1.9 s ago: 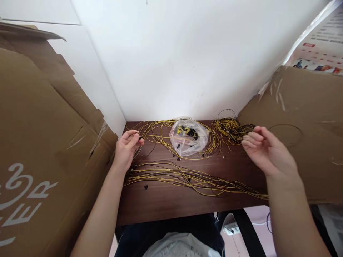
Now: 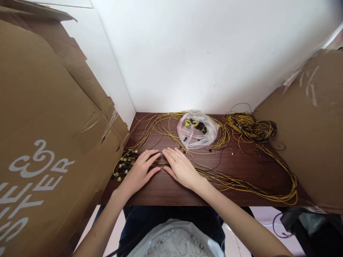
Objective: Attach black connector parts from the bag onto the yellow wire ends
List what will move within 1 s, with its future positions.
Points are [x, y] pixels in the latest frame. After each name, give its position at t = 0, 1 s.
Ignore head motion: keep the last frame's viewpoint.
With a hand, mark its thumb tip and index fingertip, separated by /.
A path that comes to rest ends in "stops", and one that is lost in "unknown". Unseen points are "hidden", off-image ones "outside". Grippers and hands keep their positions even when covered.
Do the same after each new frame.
left hand: [159, 168]/[162, 154] [163, 162]/[163, 162]
right hand: [165, 167]/[162, 152] [165, 162]/[166, 163]

